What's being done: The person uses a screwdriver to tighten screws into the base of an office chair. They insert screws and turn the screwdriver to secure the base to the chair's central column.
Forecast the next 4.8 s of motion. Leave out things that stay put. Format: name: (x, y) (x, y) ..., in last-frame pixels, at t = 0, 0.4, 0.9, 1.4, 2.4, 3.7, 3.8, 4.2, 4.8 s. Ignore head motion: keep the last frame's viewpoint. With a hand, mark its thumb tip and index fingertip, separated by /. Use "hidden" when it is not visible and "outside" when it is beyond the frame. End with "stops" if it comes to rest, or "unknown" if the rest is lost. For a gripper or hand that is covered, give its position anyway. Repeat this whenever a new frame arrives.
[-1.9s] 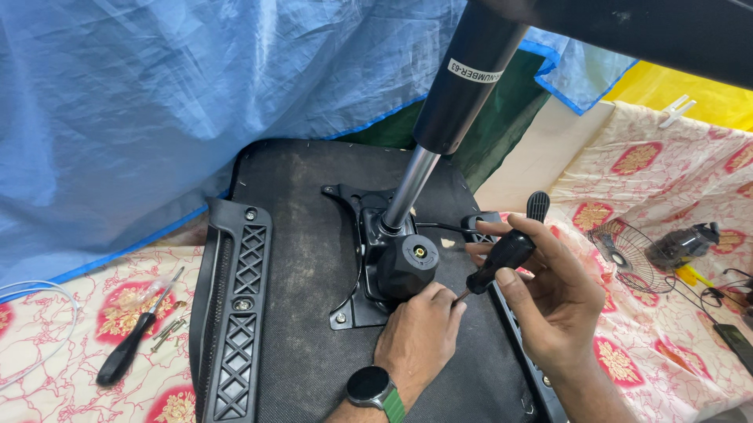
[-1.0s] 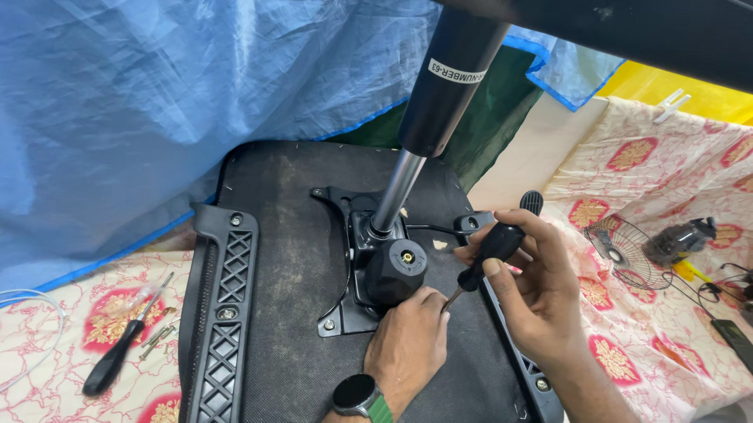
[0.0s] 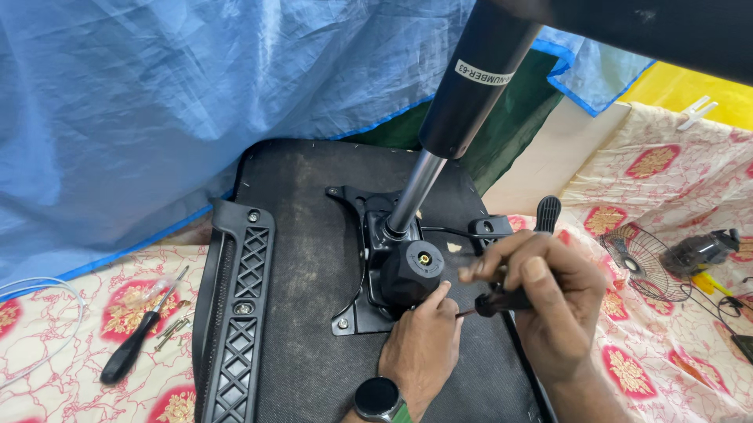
black-handled screwdriver: (499, 302) (492, 292) (489, 287) (484, 292) (513, 275) (512, 274) (517, 276) (546, 277) (470, 286)
left hand: (463, 321)/(448, 324) (461, 323)/(446, 326) (461, 322)/(447, 319) (469, 315)/(451, 296) (472, 316)/(459, 316) (471, 316)/(458, 313) (474, 318)/(458, 309) (473, 319)/(467, 311) (327, 319)/(328, 310)
right hand: (535, 263)/(511, 290) (531, 218)/(529, 279) (531, 210)/(527, 267) (532, 218)/(517, 278) (523, 235)/(529, 207) (509, 259)/(525, 211) (512, 270)/(535, 215) (548, 263)/(577, 208) (471, 269)/(497, 200)

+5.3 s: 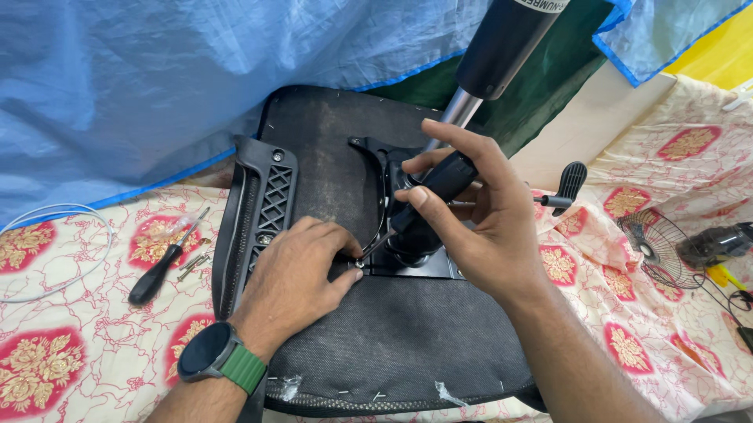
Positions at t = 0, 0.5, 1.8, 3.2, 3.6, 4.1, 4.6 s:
black-handled screwdriver: (418, 207) (408, 201) (388, 194) (391, 200) (403, 203) stops
left hand: (357, 276)/(355, 252) (359, 272)/(356, 253) (366, 269)/(355, 260) (370, 259)/(362, 251) stops
right hand: (410, 193)/(428, 125) (394, 198)/(403, 125) (397, 188)/(387, 140) (372, 231)/(372, 190) (363, 224)/(381, 201) (368, 222)/(387, 203) (370, 231)/(383, 204)

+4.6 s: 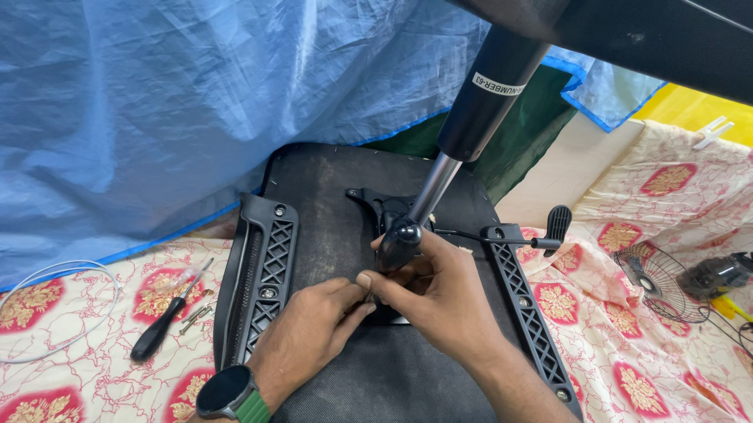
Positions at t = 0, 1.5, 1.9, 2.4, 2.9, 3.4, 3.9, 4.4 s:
black-handled screwdriver: (397, 250) (391, 243) (377, 242) (392, 239) (372, 237) (390, 241) (380, 248) (405, 249)
left hand: (370, 309)/(365, 304) (371, 305)/(368, 296) (370, 307)/(369, 297) (367, 307)/(374, 295) (370, 303)/(368, 292) (374, 305)/(375, 291) (373, 312)/(368, 298) (376, 314)/(368, 304)
right hand: (370, 281)/(380, 254) (361, 270)/(370, 247) (358, 276)/(384, 264) (361, 264)/(381, 259) (359, 276)/(375, 258) (362, 270)/(381, 253) (368, 283)/(393, 263) (382, 272)/(402, 176)

